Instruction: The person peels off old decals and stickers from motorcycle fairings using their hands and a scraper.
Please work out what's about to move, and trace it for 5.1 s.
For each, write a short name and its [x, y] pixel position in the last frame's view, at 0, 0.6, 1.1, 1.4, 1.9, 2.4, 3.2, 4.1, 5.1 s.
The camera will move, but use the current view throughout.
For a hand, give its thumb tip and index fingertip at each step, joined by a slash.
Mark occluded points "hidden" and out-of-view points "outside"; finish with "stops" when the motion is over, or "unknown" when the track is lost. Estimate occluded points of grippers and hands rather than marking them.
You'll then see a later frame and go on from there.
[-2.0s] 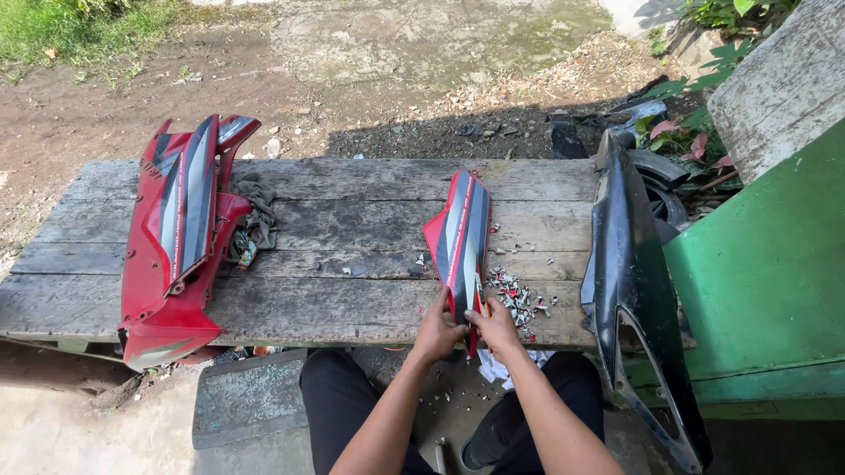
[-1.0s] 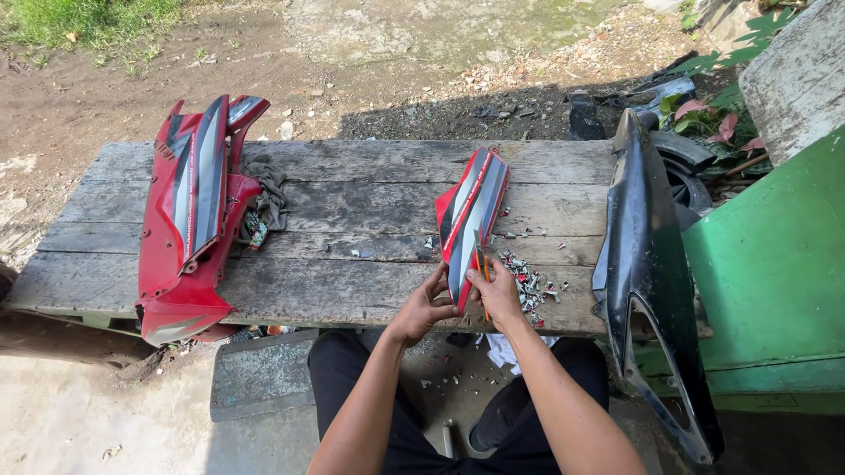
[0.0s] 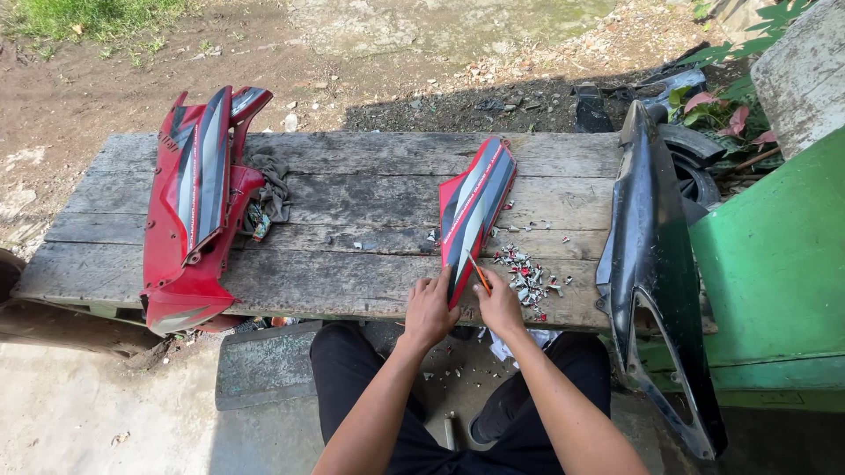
small red fairing panel with striped decal: [473, 214] [476, 210] [467, 214] [432, 217] [443, 251] [463, 270] [483, 237] [480, 244] [473, 250]
orange utility knife scraper: [482, 277] [492, 281] [503, 257] [484, 252] [514, 253] [532, 244] [480, 294] [503, 298] hidden
left hand: [458, 308]/[448, 266] [469, 299]/[450, 260] [496, 315]/[473, 289] [510, 314]/[486, 294] [416, 253]/[405, 225] [406, 264]/[390, 257] [450, 292]/[436, 282] [459, 315]/[443, 270] [439, 312]/[431, 262]
right hand: [474, 289]/[477, 270] [482, 289]/[487, 280] [471, 251]/[498, 263] [449, 287]/[483, 246] [512, 290]/[509, 242] [535, 279]/[530, 235] [483, 301]/[472, 279] [501, 304]/[488, 283] [503, 298]/[489, 278]

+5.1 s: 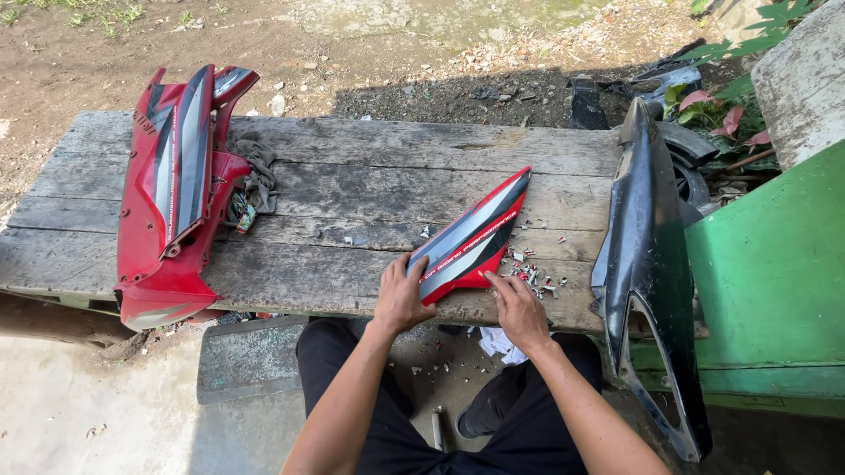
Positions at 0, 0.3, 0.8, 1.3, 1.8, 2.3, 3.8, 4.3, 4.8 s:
small red fairing panel with striped decal: [469, 245] [457, 256] [451, 261] stops
left hand: [432, 307]/[425, 257] [414, 311]/[416, 261] [456, 289]/[442, 251] [459, 291]/[448, 251] [460, 290]/[448, 251] [458, 287]/[447, 250] [459, 288]/[449, 250] [459, 284]/[448, 250] [456, 281]/[448, 251]
right hand: [497, 294]/[484, 274] [488, 299]/[471, 281] [490, 303]/[476, 288] [481, 299]/[468, 292] [481, 297]/[468, 292] [479, 299]/[465, 290] [480, 296]/[468, 291] [473, 301]/[463, 285] [481, 292]/[467, 282]

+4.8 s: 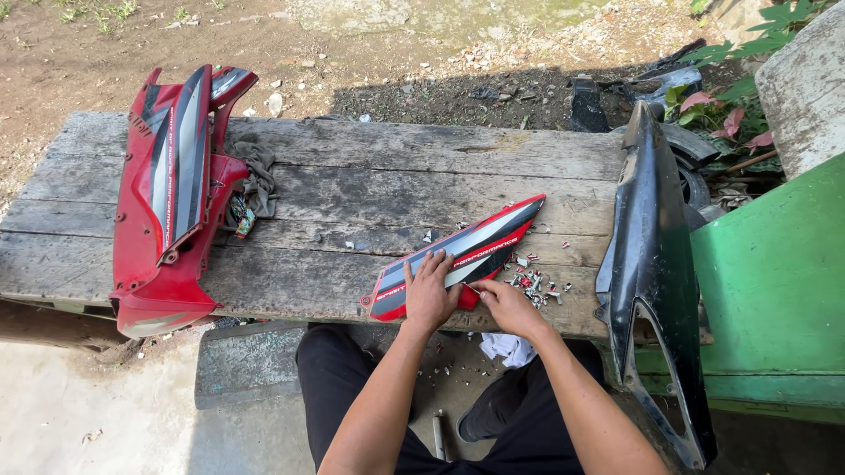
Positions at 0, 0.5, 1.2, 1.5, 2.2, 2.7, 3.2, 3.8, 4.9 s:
orange utility knife scraper: hidden [469, 287] [484, 273] [497, 282] [525, 267] hidden hidden hidden hidden
left hand: [459, 287]/[451, 256] [453, 288]/[454, 258] [452, 291]/[453, 259] [465, 291]/[453, 258] [455, 290]/[450, 257] [460, 296]/[451, 258] [463, 294]/[451, 259] [465, 295]/[452, 258] [441, 306]/[439, 262]
right hand: [484, 298]/[471, 289] [467, 290]/[467, 284] [471, 277]/[474, 282] [484, 272]/[478, 276] [512, 269]/[516, 266] [487, 297]/[471, 288] [483, 297]/[475, 295] [486, 296]/[476, 293] [461, 287]/[462, 277]

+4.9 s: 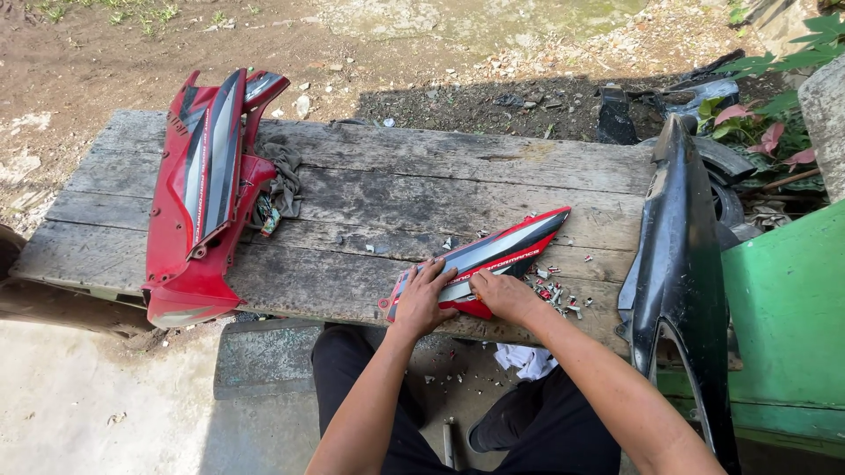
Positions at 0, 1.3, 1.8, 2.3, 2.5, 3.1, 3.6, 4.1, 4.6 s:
orange utility knife scraper: hidden [489, 282] [520, 275] [478, 280] [489, 280] [519, 301] [529, 301] [538, 275] hidden
left hand: [456, 313]/[456, 268] [475, 305]/[456, 272] [472, 296]/[459, 272] [470, 295]/[458, 270] [473, 294]/[457, 271] [476, 293]/[460, 265] [484, 299]/[459, 262] [485, 309]/[462, 259] [466, 297]/[458, 262]
right hand: [477, 294]/[478, 285] [483, 283]/[485, 283] [511, 276]/[507, 277] [482, 288]/[486, 285] [482, 288]/[485, 287] [504, 280]/[502, 279] [530, 271]/[526, 272] [526, 272]/[533, 261] [500, 307]/[491, 301]

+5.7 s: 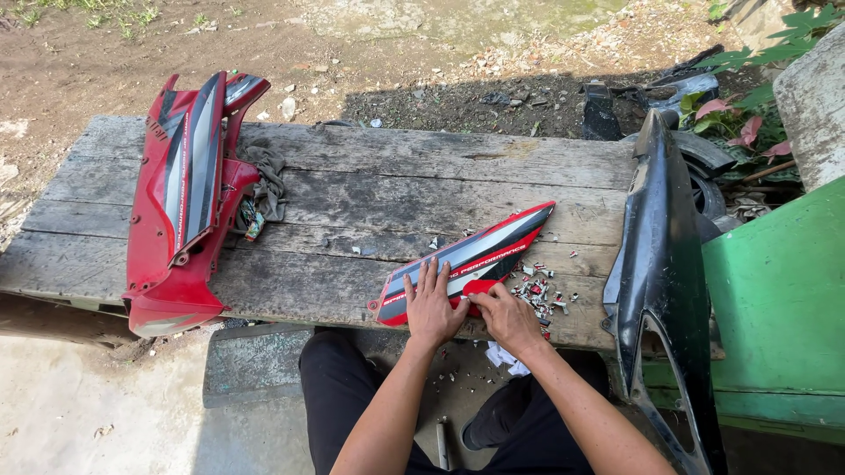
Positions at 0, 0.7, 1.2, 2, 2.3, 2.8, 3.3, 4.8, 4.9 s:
orange utility knife scraper: hidden hidden hidden hidden hidden [488, 255] [466, 286] [510, 261] [500, 270]
left hand: [466, 300]/[446, 263] [465, 298]/[446, 265] [443, 304]/[443, 270] [451, 308]/[442, 270] [451, 307]/[442, 269] [454, 308]/[443, 271] [461, 300]/[444, 269] [464, 284]/[441, 260] [462, 280]/[442, 253]
right hand: [481, 308]/[474, 304] [485, 303]/[475, 298] [466, 295]/[465, 295] [463, 291]/[458, 284] [467, 291]/[464, 286] [477, 255]/[472, 257] [466, 288]/[468, 284] [503, 266]/[511, 259] [490, 278]/[496, 266]

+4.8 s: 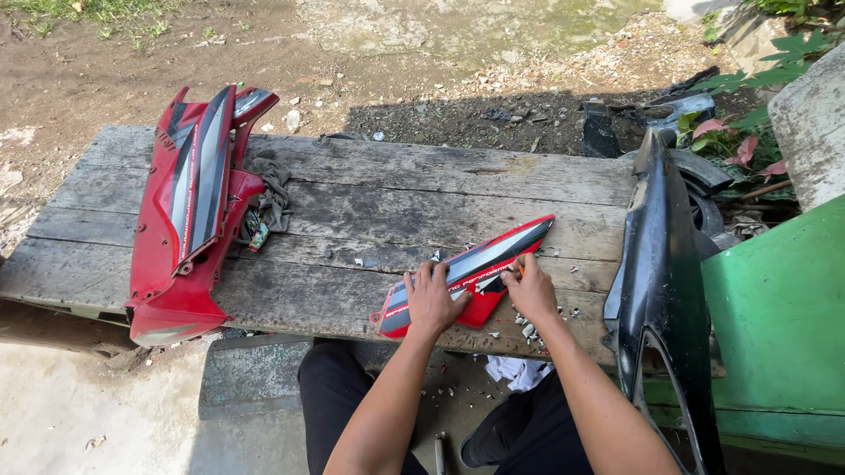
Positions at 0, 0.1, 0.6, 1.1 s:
small red fairing panel with striped decal: [462, 281] [462, 282] [452, 286] [450, 296]
right hand: [506, 276]/[514, 270] [493, 287]/[499, 277] [519, 281]/[521, 276] [493, 314]/[480, 291]

